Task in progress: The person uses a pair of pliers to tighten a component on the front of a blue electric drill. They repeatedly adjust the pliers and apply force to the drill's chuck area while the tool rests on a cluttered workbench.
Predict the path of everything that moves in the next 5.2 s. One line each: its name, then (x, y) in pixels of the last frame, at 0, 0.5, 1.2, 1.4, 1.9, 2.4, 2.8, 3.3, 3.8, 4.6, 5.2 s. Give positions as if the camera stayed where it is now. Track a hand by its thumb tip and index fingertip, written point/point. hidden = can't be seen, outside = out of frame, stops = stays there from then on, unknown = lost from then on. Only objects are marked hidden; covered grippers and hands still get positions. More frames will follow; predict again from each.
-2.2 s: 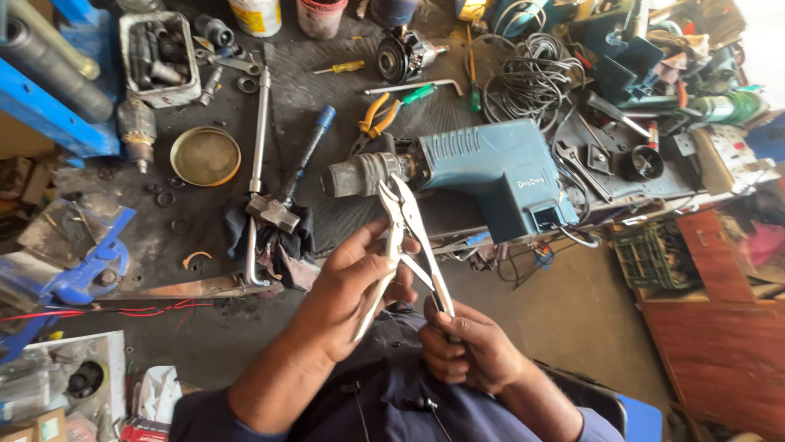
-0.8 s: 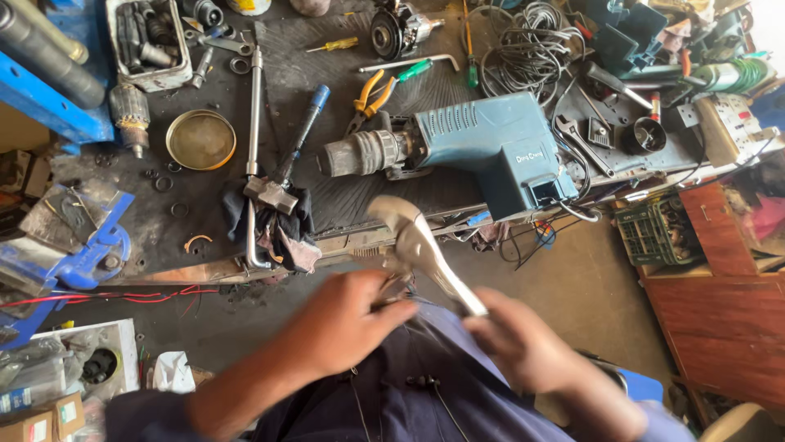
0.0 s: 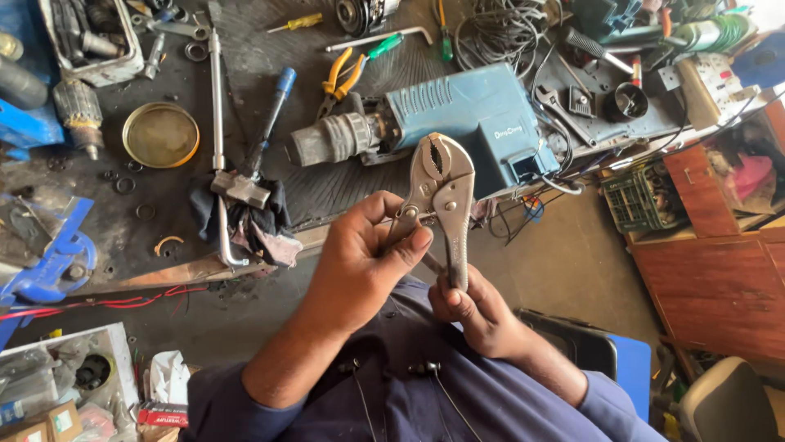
silver locking pliers: (440, 206) (434, 180) (430, 186) (420, 188) (465, 168) (487, 178) (476, 168) (422, 159) (411, 163) (404, 195) (412, 162)
left hand: (424, 236)/(415, 226) (436, 217)/(422, 192) (416, 251)/(413, 202) (394, 244)/(406, 199) (490, 209)/(460, 154) (531, 227)/(483, 162) (490, 234)/(465, 189) (405, 200)/(388, 168) (409, 224)/(392, 177) (370, 204)/(348, 192) (382, 192)/(388, 169)
right hand: (456, 298)/(450, 301) (461, 228)/(451, 236) (475, 205)/(479, 220) (469, 206)/(472, 221) (479, 205)/(455, 229) (496, 198)/(442, 222) (486, 195)/(461, 224) (503, 167)/(489, 190) (466, 184)/(460, 210) (413, 249)/(415, 263) (416, 222)/(407, 247)

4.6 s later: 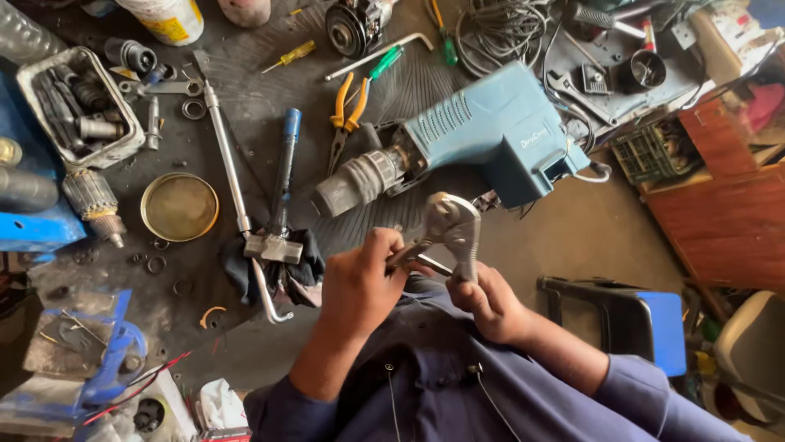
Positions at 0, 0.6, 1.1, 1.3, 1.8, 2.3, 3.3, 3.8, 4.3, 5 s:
silver locking pliers: (446, 236) (452, 203) (444, 234) (452, 245) (488, 263) (556, 228) (603, 125) (592, 102) (446, 159) (446, 217)
left hand: (416, 254)/(394, 249) (432, 247)/(436, 226) (441, 312)/(423, 312) (436, 321)/(428, 312) (450, 272)/(450, 260) (512, 229)/(510, 214) (575, 28)/(559, 19) (433, 143)/(450, 180) (443, 179)/(423, 164) (481, 235)/(447, 204)
right hand: (464, 287)/(465, 295) (460, 256)/(454, 281) (488, 297)/(493, 333) (488, 305)/(495, 336) (510, 276)/(504, 247) (632, 183)/(576, 189) (679, 38)/(635, 65) (698, 102)/(640, 111) (541, 201)/(495, 159) (447, 258)/(431, 241)

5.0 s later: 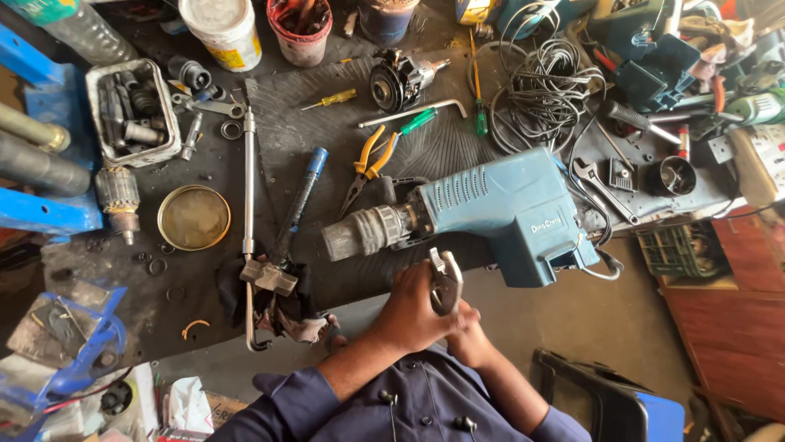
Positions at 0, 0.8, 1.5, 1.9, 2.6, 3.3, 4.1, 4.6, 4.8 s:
silver locking pliers: (444, 282) (434, 265) (442, 256) (444, 256) (449, 253) (444, 257) stops
left hand: (471, 313)/(445, 272) (448, 281)/(433, 259) (458, 271)/(438, 237) (459, 271)/(438, 239) (465, 269)/(441, 245) (460, 268)/(439, 244) (462, 282)/(436, 255) (455, 281)/(434, 253) (452, 281)/(434, 258)
right hand: (437, 320)/(426, 299) (420, 318)/(422, 304) (430, 299)/(433, 297) (426, 297)/(432, 291) (429, 290)/(438, 292) (428, 306)/(432, 301) (426, 299)/(428, 281) (426, 302)/(429, 292) (423, 301)/(432, 286)

